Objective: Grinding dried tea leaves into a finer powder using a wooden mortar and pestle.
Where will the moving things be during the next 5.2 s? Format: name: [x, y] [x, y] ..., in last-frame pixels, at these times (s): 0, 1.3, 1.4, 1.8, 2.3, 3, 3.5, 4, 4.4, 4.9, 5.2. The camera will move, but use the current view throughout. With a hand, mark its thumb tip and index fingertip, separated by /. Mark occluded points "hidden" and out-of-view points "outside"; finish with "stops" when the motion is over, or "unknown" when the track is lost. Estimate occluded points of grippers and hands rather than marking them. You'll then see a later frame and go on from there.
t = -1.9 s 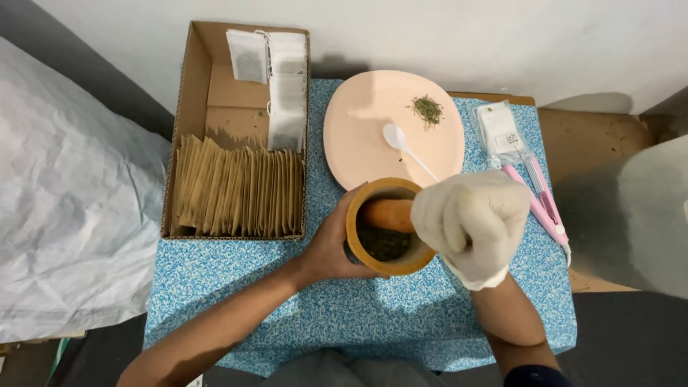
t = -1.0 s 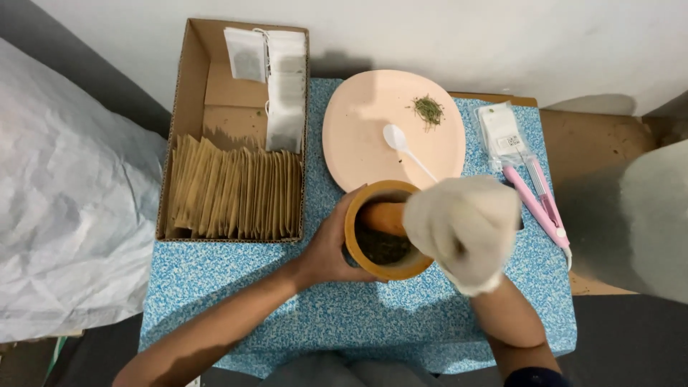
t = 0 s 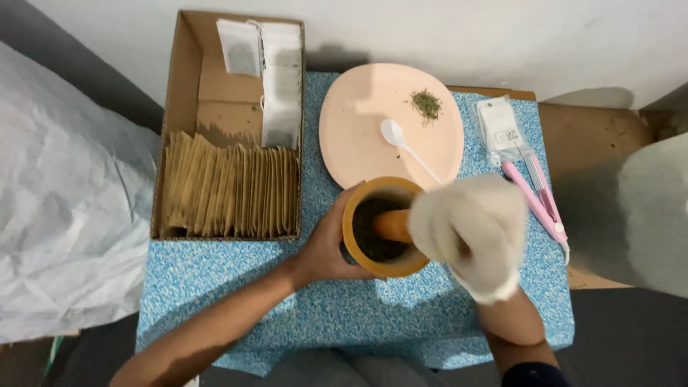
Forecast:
right hand: [443, 213]/[465, 266] [430, 201]/[442, 239] [429, 202]/[439, 238] [435, 193]/[460, 245] [436, 220]/[462, 255] [448, 209]/[458, 256] [442, 191]/[437, 256] [419, 188]/[425, 248] [442, 236]/[467, 250] [448, 237]/[465, 275] [441, 279]/[465, 280]

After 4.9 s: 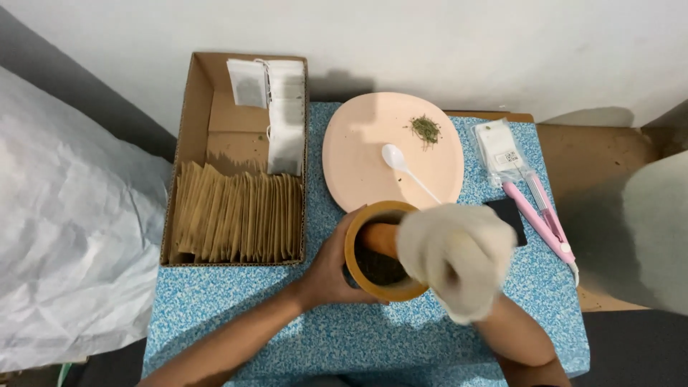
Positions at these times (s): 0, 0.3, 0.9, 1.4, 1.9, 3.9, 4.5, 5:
wooden pestle: [387, 240] [391, 241] [408, 242] [401, 255] [397, 264] [396, 242] [404, 241] [409, 246]
left hand: [388, 295]/[377, 207] [387, 296]/[377, 209] [388, 296]/[375, 207] [388, 296]/[377, 207] [381, 306]/[360, 205] stops
right hand: [442, 263]/[460, 300] [438, 304]/[463, 305] [435, 239]/[447, 280] [425, 233]/[442, 278] [423, 238]/[437, 286] [462, 297]/[461, 296] [437, 241]/[440, 266] [423, 231]/[430, 272]

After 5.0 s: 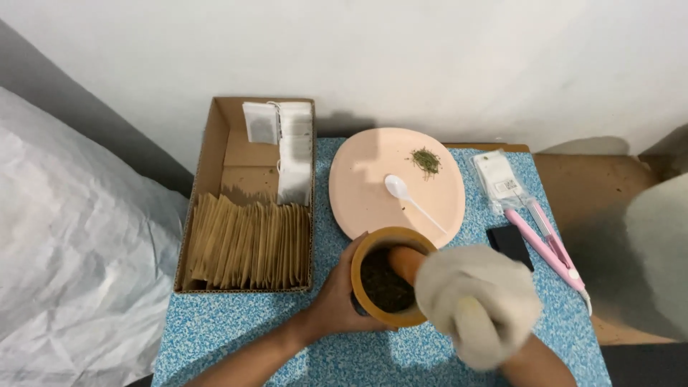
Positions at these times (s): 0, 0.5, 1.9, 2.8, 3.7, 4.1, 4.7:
wooden pestle: [409, 264] [400, 266] [400, 282] [393, 291] [387, 292] [384, 293] [391, 271]
right hand: [421, 249]/[429, 289] [434, 264]/[436, 301] [429, 237]/[433, 270] [421, 256]/[429, 301] [409, 240]/[411, 289] [408, 238]/[408, 288] [434, 234]/[437, 278]

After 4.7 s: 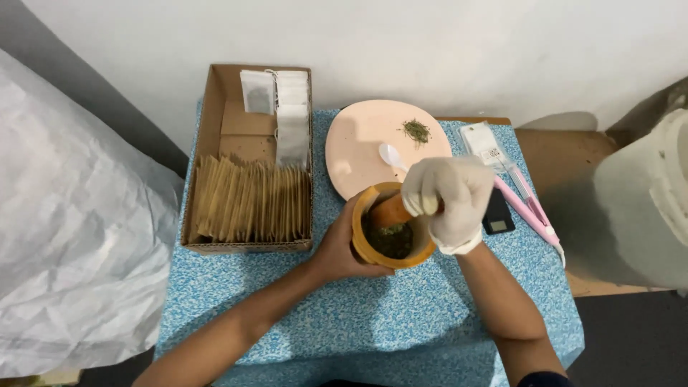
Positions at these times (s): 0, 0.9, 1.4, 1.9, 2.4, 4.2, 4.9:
wooden pestle: [393, 211] [384, 201] [388, 193] [407, 199] [412, 212] [384, 218] [376, 207]
right hand: [433, 172]/[436, 215] [434, 194]/[433, 239] [436, 206]/[431, 228] [433, 192]/[440, 225] [423, 163]/[439, 202] [432, 216]/[433, 239] [435, 190]/[428, 233]

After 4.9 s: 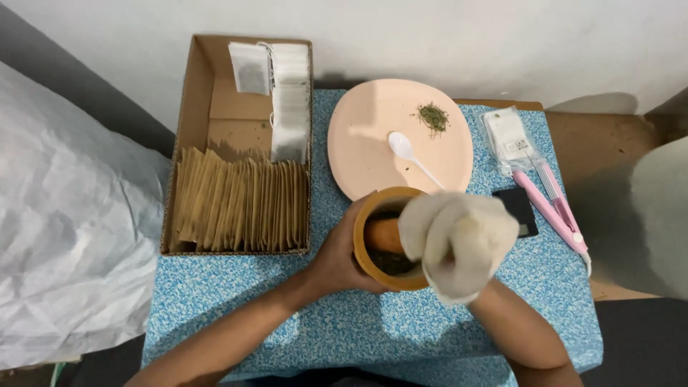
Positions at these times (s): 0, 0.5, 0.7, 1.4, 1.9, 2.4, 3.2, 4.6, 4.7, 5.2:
wooden pestle: [389, 235] [403, 224] [413, 232] [410, 244] [401, 237] [411, 235] [404, 226] [386, 238] [390, 238] [407, 230]
right hand: [467, 221]/[452, 273] [461, 215]/[434, 257] [450, 213]/[451, 257] [453, 203]/[462, 252] [449, 222]/[469, 261] [513, 240]/[515, 248] [508, 212]/[497, 237] [432, 209]/[442, 228] [433, 193]/[441, 205] [476, 194]/[483, 186]

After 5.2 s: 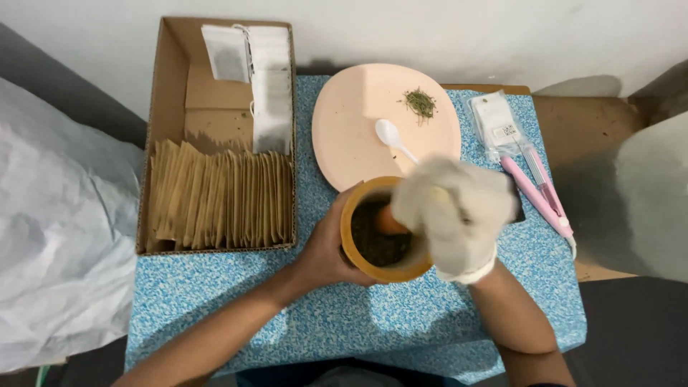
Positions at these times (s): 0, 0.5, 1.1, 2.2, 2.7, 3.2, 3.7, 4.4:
wooden pestle: [391, 219] [395, 230] [388, 228] [407, 236] [407, 230] [410, 219] [395, 213] [385, 222]
right hand: [459, 181]/[467, 173] [440, 199]/[436, 206] [443, 225]/[430, 229] [465, 206]/[486, 173] [444, 198]/[469, 164] [466, 178]/[469, 213] [440, 185]/[433, 211] [414, 181]/[437, 210]

